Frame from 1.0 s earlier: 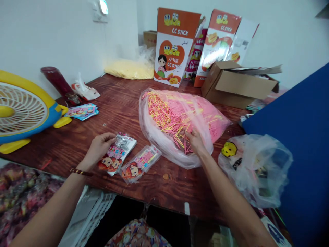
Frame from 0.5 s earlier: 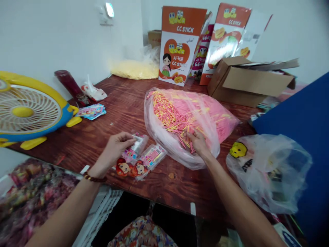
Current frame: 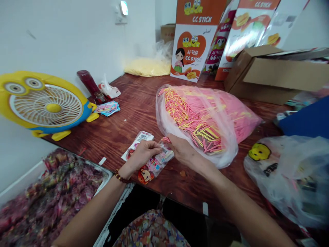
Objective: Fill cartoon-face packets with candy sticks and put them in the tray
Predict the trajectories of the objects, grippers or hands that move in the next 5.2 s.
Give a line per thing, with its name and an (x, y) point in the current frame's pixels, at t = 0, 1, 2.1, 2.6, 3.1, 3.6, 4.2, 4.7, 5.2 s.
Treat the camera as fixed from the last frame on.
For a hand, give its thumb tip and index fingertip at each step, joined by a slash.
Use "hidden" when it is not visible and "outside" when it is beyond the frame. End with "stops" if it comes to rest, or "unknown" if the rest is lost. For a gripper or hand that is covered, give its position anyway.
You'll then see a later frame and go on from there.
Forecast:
cartoon-face packet: (153, 165) (151, 161) (149, 160) (131, 159) (128, 157) (141, 160) (153, 161) (165, 157) (165, 157)
bunch of pink and yellow candy sticks: (166, 141) (180, 135) (170, 142) (165, 142) (161, 143) (162, 147) (162, 149) (164, 152) (163, 153)
left hand: (164, 149)/(161, 154) (162, 148)/(162, 156) (166, 144)/(168, 147) (159, 140)/(162, 142) (155, 137)/(159, 139) (160, 143)/(162, 142) (163, 155)/(161, 155) (160, 157)/(162, 148) (147, 146)/(147, 138)
right hand: (166, 143)/(166, 146) (178, 129)/(178, 128) (173, 134)/(164, 135) (171, 129)/(162, 128) (176, 135)/(173, 134) (169, 139)/(171, 145) (170, 144)/(173, 150) (189, 142)/(187, 140) (209, 134)/(210, 132)

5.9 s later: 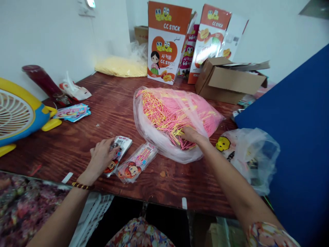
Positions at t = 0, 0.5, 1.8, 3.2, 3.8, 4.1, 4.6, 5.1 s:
cartoon-face packet: (117, 154) (117, 154) (107, 153) (136, 164) (141, 162) (143, 162) (137, 160) (133, 158)
bunch of yellow candy sticks: hidden (179, 128) (179, 130) (164, 131) (155, 139) (152, 145) (142, 147) (137, 149)
left hand: (118, 146)/(116, 139) (120, 146)/(115, 141) (118, 140)/(112, 142) (145, 150)/(143, 156) (148, 148)/(147, 152) (149, 148)/(149, 150) (138, 145)/(144, 148) (131, 143)/(138, 144)
right hand: (180, 135)/(182, 135) (179, 132)/(180, 134) (175, 131)/(175, 133) (156, 131)/(155, 130) (149, 140)/(144, 137) (153, 134)/(146, 136) (144, 130)/(136, 132) (145, 142)/(146, 142)

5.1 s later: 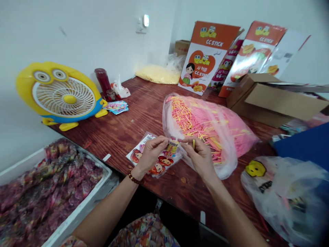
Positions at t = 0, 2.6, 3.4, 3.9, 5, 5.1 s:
cartoon-face packet: (167, 156) (175, 160) stops
cartoon-face packet: (140, 149) hidden (146, 149) (148, 150) (146, 151) (145, 151)
right hand: (182, 144)/(181, 145) (206, 140)/(205, 140) (197, 145)/(194, 145) (202, 139)/(201, 139) (201, 155)/(200, 154) (201, 157)/(200, 156)

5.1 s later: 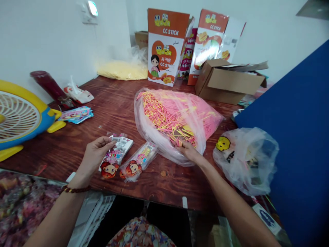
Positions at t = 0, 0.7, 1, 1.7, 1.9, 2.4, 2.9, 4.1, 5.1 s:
cartoon-face packet: (112, 158) (123, 166) (133, 169) (132, 173) (132, 173) (131, 170) (131, 162) (143, 159) (140, 161)
bunch of pink and yellow candy sticks: (179, 143) (178, 137) (153, 138) (156, 133) (152, 137) (141, 145) (136, 153) (147, 154) (146, 155)
left hand: (118, 142)/(114, 143) (134, 146)/(129, 147) (146, 150)/(143, 154) (143, 154)/(144, 161) (143, 153)/(145, 158) (145, 150)/(146, 151) (139, 147)/(143, 147) (140, 156)/(142, 147) (120, 145)/(115, 143)
right hand: (176, 147)/(176, 146) (175, 135)/(174, 134) (153, 141)/(152, 145) (159, 126)/(158, 125) (155, 131)/(154, 130) (147, 139)/(147, 123) (150, 146)/(152, 149) (184, 133)/(185, 132) (178, 137)/(176, 135)

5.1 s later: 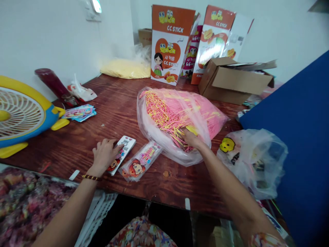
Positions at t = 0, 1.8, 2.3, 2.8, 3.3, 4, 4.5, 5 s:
cartoon-face packet: (120, 153) (118, 154) (115, 153) (111, 151) (122, 159) (136, 164) (140, 164) (136, 163)
bunch of mostly yellow candy sticks: hidden (189, 129) (185, 132) (184, 130) (162, 130) (163, 130) (156, 138) (147, 145)
right hand: (180, 136)/(179, 135) (184, 129)/(183, 130) (181, 132)/(180, 132) (179, 127)/(180, 129) (156, 134)/(156, 137) (158, 129)/(156, 129) (150, 137)/(145, 137) (147, 145)/(141, 132)

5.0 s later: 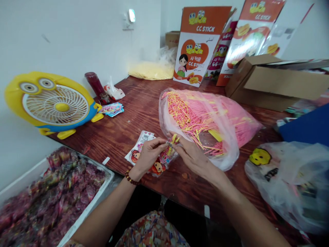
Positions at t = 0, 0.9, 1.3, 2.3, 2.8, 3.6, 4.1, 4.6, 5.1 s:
cartoon-face packet: (163, 158) (160, 156) (161, 157) (161, 158) (162, 159) (161, 157) (166, 158) (164, 161) (160, 170)
stack of filled cartoon-face packets: hidden hidden hidden hidden hidden hidden hidden (163, 164) (160, 173)
bunch of mostly yellow candy sticks: (173, 143) (165, 146) (165, 147) (166, 150) (166, 151) (166, 150) (170, 152) (169, 155) (163, 163)
left hand: (169, 144)/(169, 146) (162, 140)/(166, 141) (165, 149)/(166, 146) (166, 152)/(167, 152) (164, 147)/(163, 152) (165, 156)/(163, 157) (167, 156)/(168, 147) (168, 161)/(168, 158) (162, 175)/(162, 153)
right hand: (174, 143)/(168, 131) (173, 140)/(171, 144) (174, 136)/(174, 140) (171, 142)/(173, 144) (171, 141)/(175, 149) (173, 141)/(178, 150) (181, 147)/(181, 149) (172, 163)/(171, 158) (167, 173)/(172, 159)

